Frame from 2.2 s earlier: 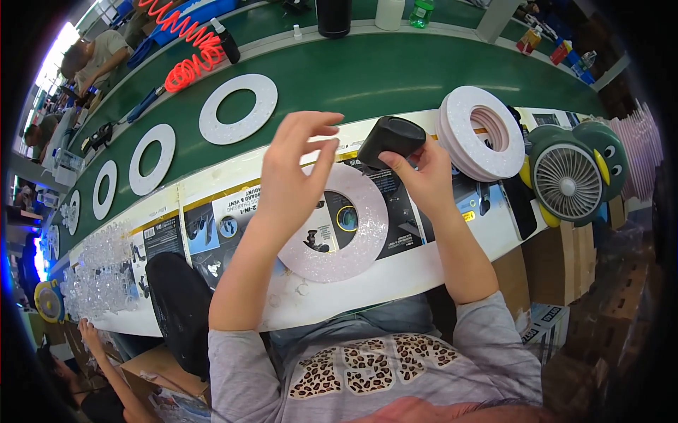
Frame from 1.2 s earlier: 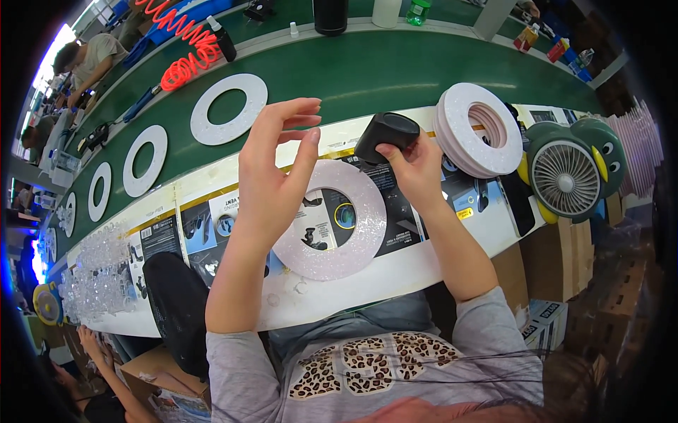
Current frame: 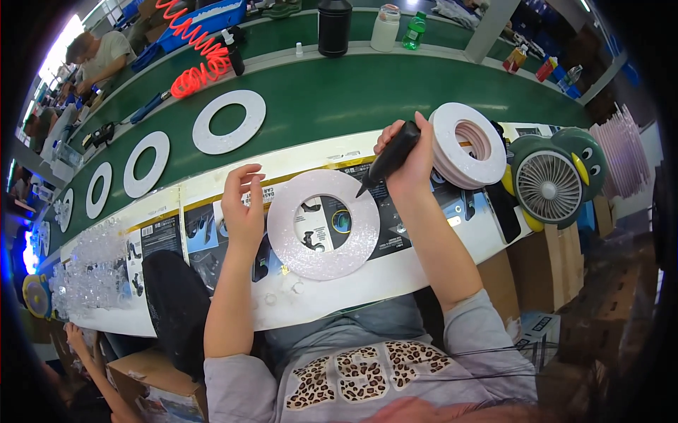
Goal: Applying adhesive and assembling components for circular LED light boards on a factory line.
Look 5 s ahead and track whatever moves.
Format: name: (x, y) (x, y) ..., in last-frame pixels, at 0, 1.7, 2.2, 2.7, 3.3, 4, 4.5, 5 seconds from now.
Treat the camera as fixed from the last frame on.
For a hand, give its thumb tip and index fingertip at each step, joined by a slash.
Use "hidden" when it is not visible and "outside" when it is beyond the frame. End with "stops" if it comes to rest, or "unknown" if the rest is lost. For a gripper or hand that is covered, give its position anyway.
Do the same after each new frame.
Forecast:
black glue bottle: (392, 154) (399, 165) (395, 166) (396, 163) (397, 147) (390, 156) (389, 160) (389, 168)
left hand: (254, 179)/(256, 169) (273, 184)/(272, 171) stops
right hand: (419, 114)/(397, 135) (426, 126)/(402, 154) (419, 125)/(398, 156) (421, 124)/(399, 154) (433, 115)/(403, 125) (411, 124)/(394, 121) (413, 121)/(399, 126) (425, 127)/(402, 142)

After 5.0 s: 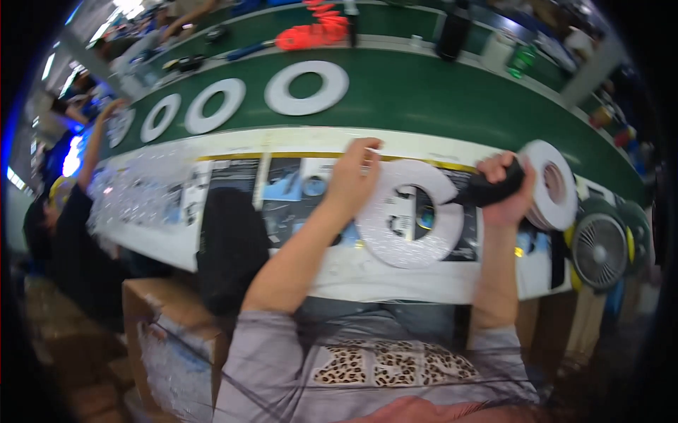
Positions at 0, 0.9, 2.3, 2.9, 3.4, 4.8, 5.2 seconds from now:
black glue bottle: (489, 185) (506, 201) (485, 215) (481, 226) (491, 224) (496, 237) (492, 236)
right hand: (529, 160)/(507, 165) (539, 183)/(515, 160) (522, 185)/(493, 199) (516, 194)/(488, 214) (528, 195)/(501, 211) (532, 207)/(507, 226) (526, 205)/(499, 225)

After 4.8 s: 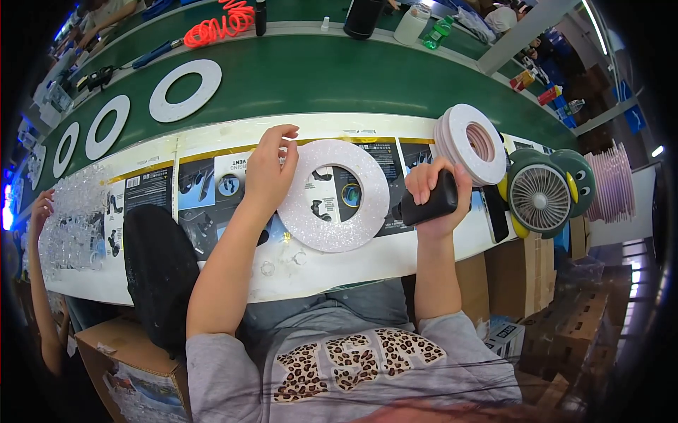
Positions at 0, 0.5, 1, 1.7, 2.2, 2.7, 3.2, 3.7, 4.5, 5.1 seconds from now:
black glue bottle: (428, 200) (423, 200) (395, 210) (383, 209) (386, 209) (387, 230) (383, 233) (383, 230) (345, 229) (356, 214)
right hand: (461, 164)/(437, 187) (454, 163)/(429, 187) (426, 167)/(399, 196) (413, 166)/(387, 198) (414, 166)/(389, 198) (419, 187)/(390, 222) (413, 190)/(383, 226) (413, 188)/(382, 223) (366, 183)/(345, 221) (382, 165)/(356, 202)

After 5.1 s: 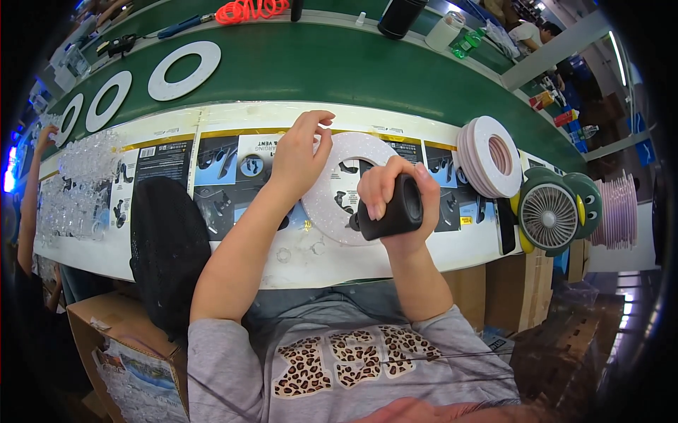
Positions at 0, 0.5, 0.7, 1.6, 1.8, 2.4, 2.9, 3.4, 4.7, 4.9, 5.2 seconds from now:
black glue bottle: (390, 209) (379, 200) (375, 198) (419, 228) (414, 230) (428, 212) (429, 177) (428, 175) (395, 185) stops
right hand: (421, 164)/(391, 197) (405, 153)/(378, 189) (401, 152)/(374, 187) (452, 187)/(425, 218) (447, 188)/(418, 221) (465, 172)/(438, 194) (465, 167)/(449, 152) (454, 167)/(439, 155) (408, 177)/(418, 157) stops

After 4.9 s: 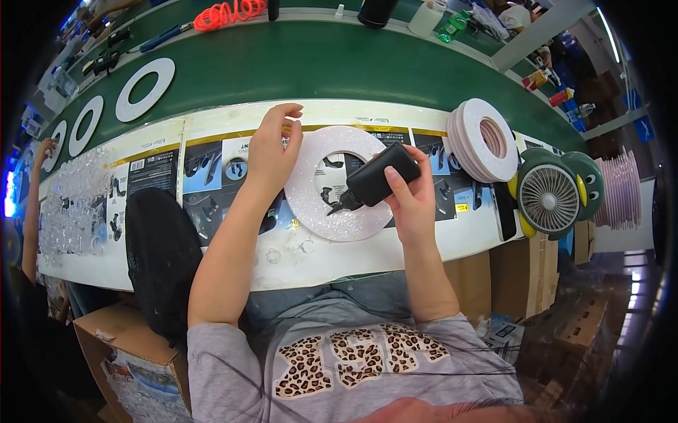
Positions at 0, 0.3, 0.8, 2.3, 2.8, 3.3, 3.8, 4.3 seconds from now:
black glue bottle: (379, 177) (381, 177) (385, 176) (415, 117) (408, 121) (400, 122) (424, 147) (433, 150)
white ring-shaped LED board: (341, 183) (341, 183) (341, 183) (348, 181) (309, 108) (255, 61) stops
right hand: (389, 169)/(401, 147) (390, 169)/(403, 148) (395, 167)/(405, 147) (435, 123)/(419, 117) (434, 125)/(417, 120) (427, 124)/(410, 121) (450, 126)/(432, 121) (441, 137)/(446, 126)

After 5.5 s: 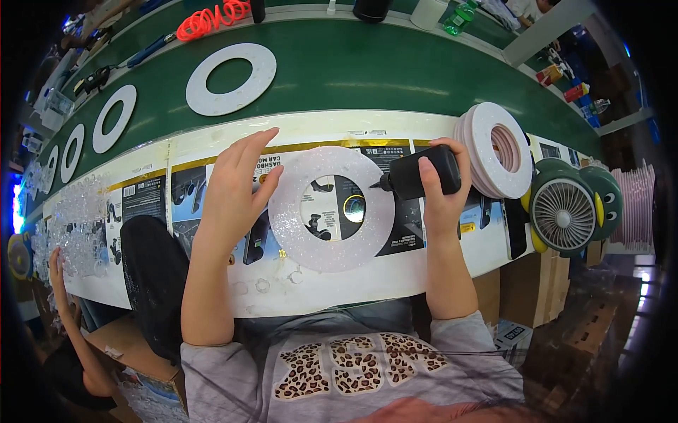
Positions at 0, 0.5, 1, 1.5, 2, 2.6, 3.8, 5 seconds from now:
black glue bottle: (421, 173) (421, 173) (421, 172) (433, 170) (435, 163) (434, 163) (433, 162) (445, 153)

